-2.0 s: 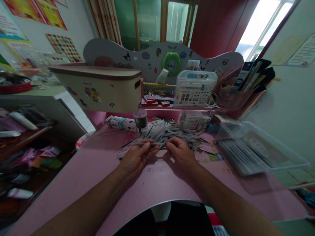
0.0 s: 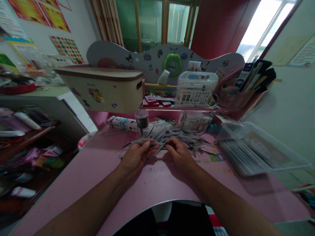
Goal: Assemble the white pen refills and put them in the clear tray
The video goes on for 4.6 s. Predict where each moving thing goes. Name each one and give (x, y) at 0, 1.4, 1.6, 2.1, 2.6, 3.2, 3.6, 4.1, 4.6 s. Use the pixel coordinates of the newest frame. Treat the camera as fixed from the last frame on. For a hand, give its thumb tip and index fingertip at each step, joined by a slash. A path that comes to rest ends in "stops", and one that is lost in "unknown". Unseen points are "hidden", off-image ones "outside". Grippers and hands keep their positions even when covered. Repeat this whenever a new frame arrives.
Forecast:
white translucent pen: (150, 143) (150, 144) (150, 144) (149, 144) (148, 143) (147, 143) (147, 143) (144, 141) (137, 139)
left hand: (151, 142)/(152, 141) (152, 143)/(153, 142) (152, 143)/(153, 142) (151, 143)/(153, 142) (151, 142)/(152, 141) (149, 141)/(151, 141) (152, 144)/(153, 144) (145, 140)/(148, 141) (142, 141)/(142, 138)
right hand: (166, 146)/(166, 149) (167, 142)/(169, 152) (166, 143)/(169, 153) (165, 144)/(165, 148) (164, 148)/(166, 145) (165, 147)/(166, 147) (162, 149)/(163, 151) (165, 150)/(161, 148) (162, 153)/(164, 150)

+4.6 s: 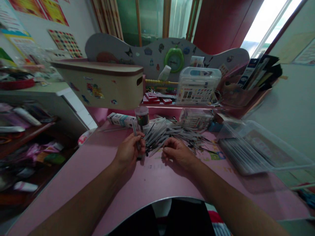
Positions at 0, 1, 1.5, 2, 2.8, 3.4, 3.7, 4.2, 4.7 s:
white translucent pen: (137, 136) (154, 150) (159, 147) (160, 146) (136, 133) (127, 128) (135, 125) (149, 138) (149, 141)
left hand: (142, 138)/(142, 136) (147, 154)/(149, 156) (161, 155)/(161, 156) (160, 156)/(159, 157) (140, 140)/(140, 139) (130, 129)/(129, 128) (135, 130)/(140, 133) (154, 145)/(153, 139) (152, 141)/(149, 139)
right hand: (163, 150)/(165, 147) (165, 153)/(161, 153) (161, 148)/(161, 148) (159, 152)/(159, 152) (161, 157)/(162, 154) (162, 153)/(160, 154) (162, 153)/(160, 152) (162, 153)/(163, 150) (161, 152)/(165, 147)

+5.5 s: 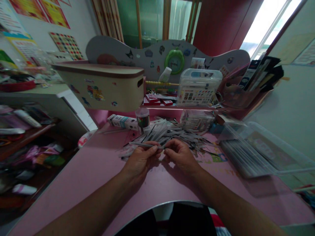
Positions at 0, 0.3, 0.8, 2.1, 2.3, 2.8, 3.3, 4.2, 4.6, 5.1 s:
white translucent pen: (147, 146) (147, 146) (147, 146) (147, 146) (146, 145) (146, 145) (144, 144) (144, 140) (144, 140) (126, 133)
left hand: (158, 148)/(156, 145) (157, 148)/(156, 144) (157, 148)/(156, 144) (158, 145)/(156, 145) (158, 146)/(156, 145) (159, 145)/(156, 145) (159, 144)/(156, 145) (156, 144)/(152, 138) (152, 140)/(152, 140) (134, 132)/(136, 133)
right hand: (163, 151)/(166, 149) (165, 149)/(165, 149) (165, 150)/(166, 149) (166, 150)/(163, 155) (165, 148)/(164, 151) (164, 150)/(163, 154) (167, 156)/(166, 147) (163, 164)/(164, 165) (164, 160)/(166, 158) (171, 156)/(168, 149)

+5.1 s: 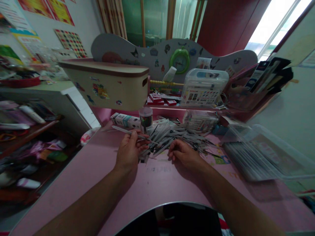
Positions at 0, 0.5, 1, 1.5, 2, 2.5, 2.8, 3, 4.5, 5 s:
white translucent pen: (129, 132) (133, 137) (131, 136) (134, 137) (139, 138) (147, 141) (146, 141) (146, 144) (149, 146) (149, 145)
left hand: (137, 131)/(140, 133) (131, 135)/(136, 135) (132, 134)/(136, 133) (138, 135)/(141, 134) (141, 136)/(143, 136) (152, 141)/(153, 140) (154, 143)/(153, 141) (157, 145)/(155, 142) (163, 147)/(160, 144) (163, 149)/(159, 145)
right hand: (173, 156)/(171, 149) (167, 154)/(164, 155) (151, 162)/(148, 153) (151, 163)/(151, 163) (160, 155)/(162, 154) (165, 151)/(167, 150) (164, 151)/(167, 148) (165, 149)/(166, 147) (167, 148)/(169, 154) (168, 146)/(170, 155)

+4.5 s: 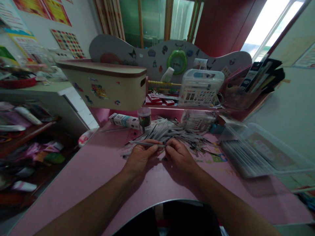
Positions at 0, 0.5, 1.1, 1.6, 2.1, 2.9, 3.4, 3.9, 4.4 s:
white translucent pen: (147, 145) (148, 145) (147, 145) (148, 145) (134, 134) (141, 131) (162, 144) (167, 151) (169, 155)
left hand: (162, 146)/(158, 144) (161, 148)/(158, 145) (162, 148)/(159, 143) (162, 148)/(159, 144) (143, 135)/(142, 134) (145, 135)/(148, 137) (163, 150)/(164, 154) (169, 158)/(167, 163) (170, 164)/(169, 166)
right hand: (165, 147)/(167, 153) (166, 145)/(168, 154) (166, 146)/(166, 149) (165, 146)/(168, 152) (175, 139)/(172, 140) (173, 143)/(167, 137) (163, 146)/(161, 144) (160, 149)/(159, 148) (161, 151)/(159, 150)

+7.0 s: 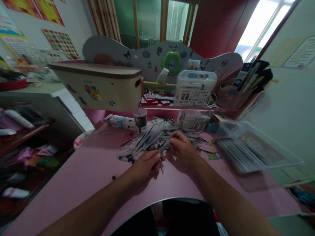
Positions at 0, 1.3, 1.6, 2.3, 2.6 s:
white translucent pen: (164, 147) (164, 149) (165, 146) (229, 107) (253, 140)
thin pen refill: (161, 167) (157, 172) (157, 173) (157, 169) (157, 166)
left hand: (162, 153)/(165, 160) (164, 156)/(164, 161) (166, 155)/(166, 158) (166, 158)/(164, 155) (161, 151)/(159, 150)
right hand: (169, 140)/(170, 139) (165, 143)/(167, 145) (167, 143)/(167, 144) (256, 116)/(258, 116) (264, 142)/(271, 142)

